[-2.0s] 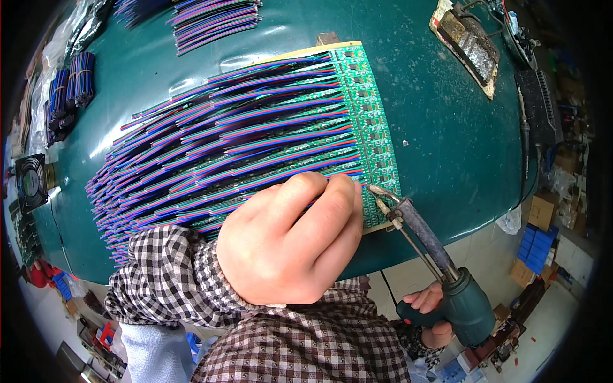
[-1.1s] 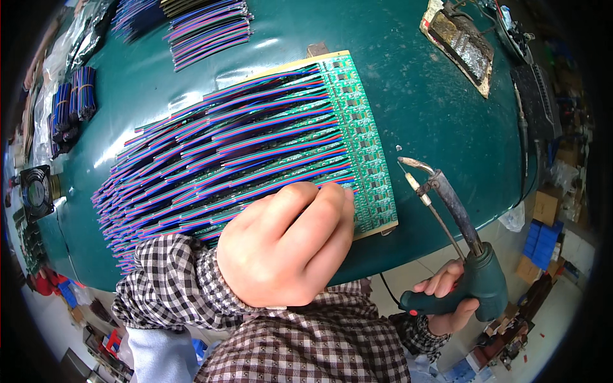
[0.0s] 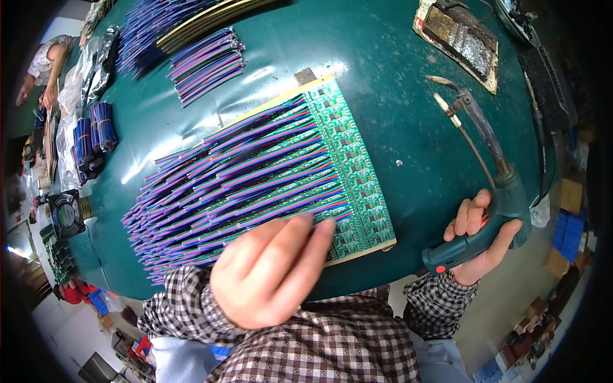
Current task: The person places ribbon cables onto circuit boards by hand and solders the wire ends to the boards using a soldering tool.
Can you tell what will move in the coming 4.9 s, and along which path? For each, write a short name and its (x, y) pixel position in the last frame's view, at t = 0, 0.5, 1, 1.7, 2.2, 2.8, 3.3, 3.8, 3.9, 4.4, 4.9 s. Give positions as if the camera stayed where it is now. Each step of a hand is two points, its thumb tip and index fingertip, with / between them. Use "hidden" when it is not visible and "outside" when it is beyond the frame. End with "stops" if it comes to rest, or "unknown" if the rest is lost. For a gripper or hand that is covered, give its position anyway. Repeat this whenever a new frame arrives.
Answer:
green soldering gun: (505, 184) (501, 185) (503, 184) (509, 200) (511, 248) (511, 271) (482, 297) (476, 299) (476, 299) (465, 297) (470, 298)
multicolored ribbon cable: hidden hidden (240, 79) (294, 149) (348, 222) (350, 218) stops
left hand: (290, 254)/(320, 227) (225, 89)/(224, 81) (233, 80)/(229, 73) (313, 252)/(332, 231) (325, 261)/(344, 229) (327, 261)/(349, 228) (326, 256)/(345, 226) (327, 253)/(345, 229) (326, 254)/(345, 228) stops
right hand: (522, 226)/(480, 193) (514, 222)/(479, 195) (515, 218)/(482, 195) (524, 236)/(484, 210) (516, 295)/(489, 253) (508, 324)/(487, 272) (459, 354)/(450, 316) (451, 351)/(454, 292) (452, 351)/(456, 292) (438, 351)/(447, 292) (441, 351)/(448, 291)

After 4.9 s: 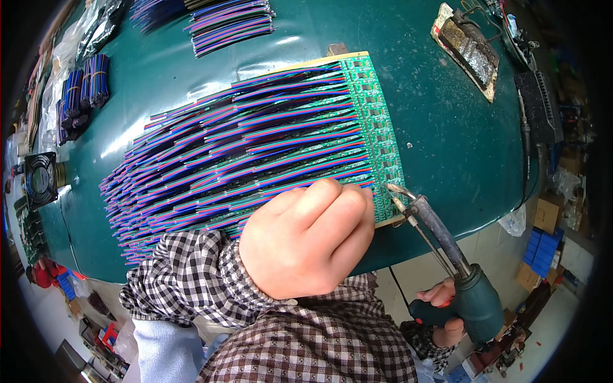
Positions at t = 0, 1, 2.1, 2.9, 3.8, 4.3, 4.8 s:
green soldering gun: (466, 278) (464, 280) (462, 280) (460, 282) stops
left hand: (337, 231)/(360, 200) (333, 223)/(359, 192) (329, 229)/(356, 197) (329, 224)/(359, 196) (340, 218)/(363, 201) stops
right hand: (446, 329)/(442, 274) (445, 335)/(436, 279) (442, 337)/(439, 278) (444, 338)/(436, 286) (433, 345)/(434, 285) (431, 338)/(433, 285) (428, 344)/(434, 285)

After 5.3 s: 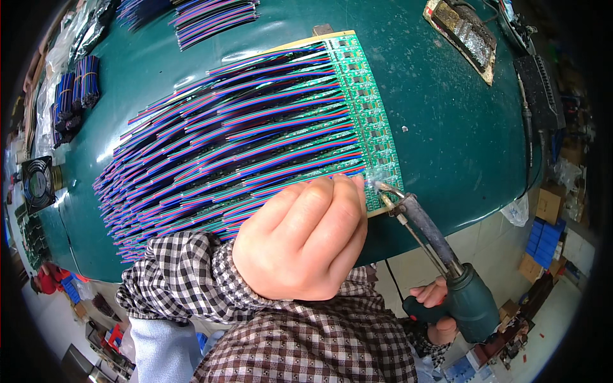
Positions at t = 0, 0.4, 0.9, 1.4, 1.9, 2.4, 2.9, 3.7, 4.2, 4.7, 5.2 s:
green soldering gun: (459, 278) (474, 266) (505, 154) (497, 149) (496, 144) (505, 241) (482, 274) (459, 279) stops
multicolored ribbon cable: (355, 174) (352, 173) (268, 201) stops
multicolored ribbon cable: hidden hidden (205, 7) (244, 26) outside (370, 196) (366, 193) stops
left hand: (332, 208)/(354, 182) (329, 213)/(351, 182) (258, 204)/(290, 162) (233, 33)/(231, 27) (162, 10)/outside (335, 232)/(363, 196) (335, 227)/(359, 195) stops
right hand: (434, 338)/(437, 273) (460, 318)/(444, 264) (519, 186)/(484, 159) (515, 184)/(476, 158) (512, 178)/(475, 154) (505, 289)/(481, 245) (470, 325)/(453, 275) (433, 325)/(438, 287) (434, 341)/(440, 281) stops

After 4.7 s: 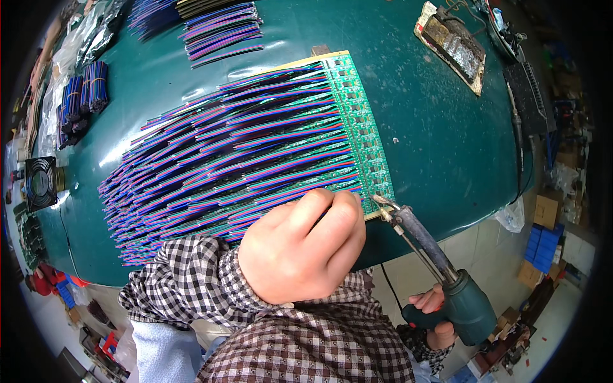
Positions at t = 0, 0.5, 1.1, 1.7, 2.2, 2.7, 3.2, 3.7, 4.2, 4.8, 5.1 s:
left hand: (334, 227)/(354, 203) (331, 230)/(352, 203) (332, 232)/(353, 207) (332, 231)/(354, 206) (332, 232)/(353, 204) (327, 238)/(351, 203) (329, 236)/(353, 203) (330, 237)/(352, 206) (327, 239)/(353, 204) stops
right hand: (437, 339)/(434, 282) (434, 338)/(434, 279) (437, 330)/(427, 297) (433, 327)/(427, 291) (430, 335)/(434, 281) (428, 339)/(428, 283) (431, 330)/(426, 294) (432, 343)/(433, 283) (433, 339)/(431, 280) stops

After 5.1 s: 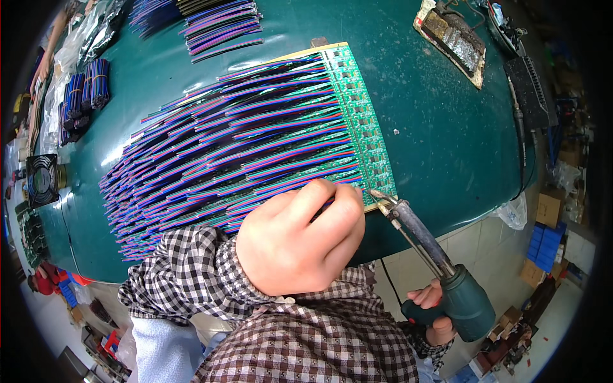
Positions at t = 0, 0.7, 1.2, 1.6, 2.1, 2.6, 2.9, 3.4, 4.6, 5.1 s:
green soldering gun: (452, 279) (450, 277) (468, 263) (499, 162) (487, 152) (489, 153) (482, 146) (482, 129) (500, 215) (492, 262)
multicolored ribbon cable: (356, 186) (357, 187) (353, 189) (302, 210) (302, 210) (302, 210) hidden hidden hidden hidden
multicolored ribbon cable: (227, 50) (227, 50) (227, 50) (227, 50) (249, 54) (250, 41) hidden hidden (385, 216) (357, 194)
left hand: (327, 234)/(354, 199) (330, 226)/(352, 202) (330, 229)/(352, 200) (333, 235)/(353, 201) (238, 55)/(238, 45) (244, 40)/(244, 31) (232, 53)/(227, 50) (252, 40)/(246, 33) (328, 227)/(363, 207) (331, 229)/(356, 201)
right hand: (434, 333)/(432, 274) (430, 333)/(431, 275) (456, 320)/(443, 268) (515, 202)/(475, 171) (504, 183)/(467, 161) (506, 186)/(469, 163) (498, 172)/(461, 156) (472, 180)/(485, 160) (510, 248)/(478, 214) (490, 311)/(470, 260)

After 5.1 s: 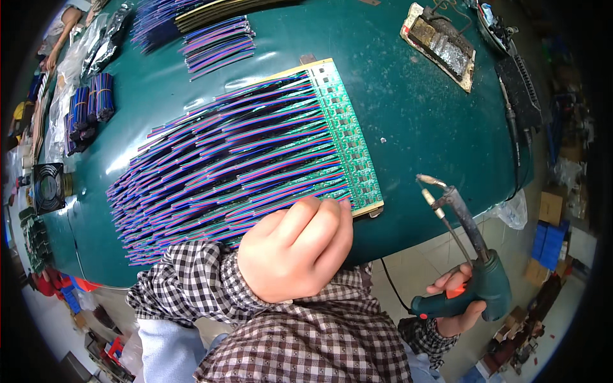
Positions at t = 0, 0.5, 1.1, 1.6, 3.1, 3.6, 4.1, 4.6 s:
green soldering gun: (485, 262) (451, 283) (443, 283) (449, 285) (450, 286) (445, 284) (454, 283) (452, 288)
right hand: (483, 311)/(463, 261) (434, 332)/(429, 292) (426, 327)/(422, 294) (433, 330)/(427, 296) (428, 340)/(432, 284) (423, 326)/(423, 297) (428, 344)/(431, 283) (433, 342)/(426, 289)

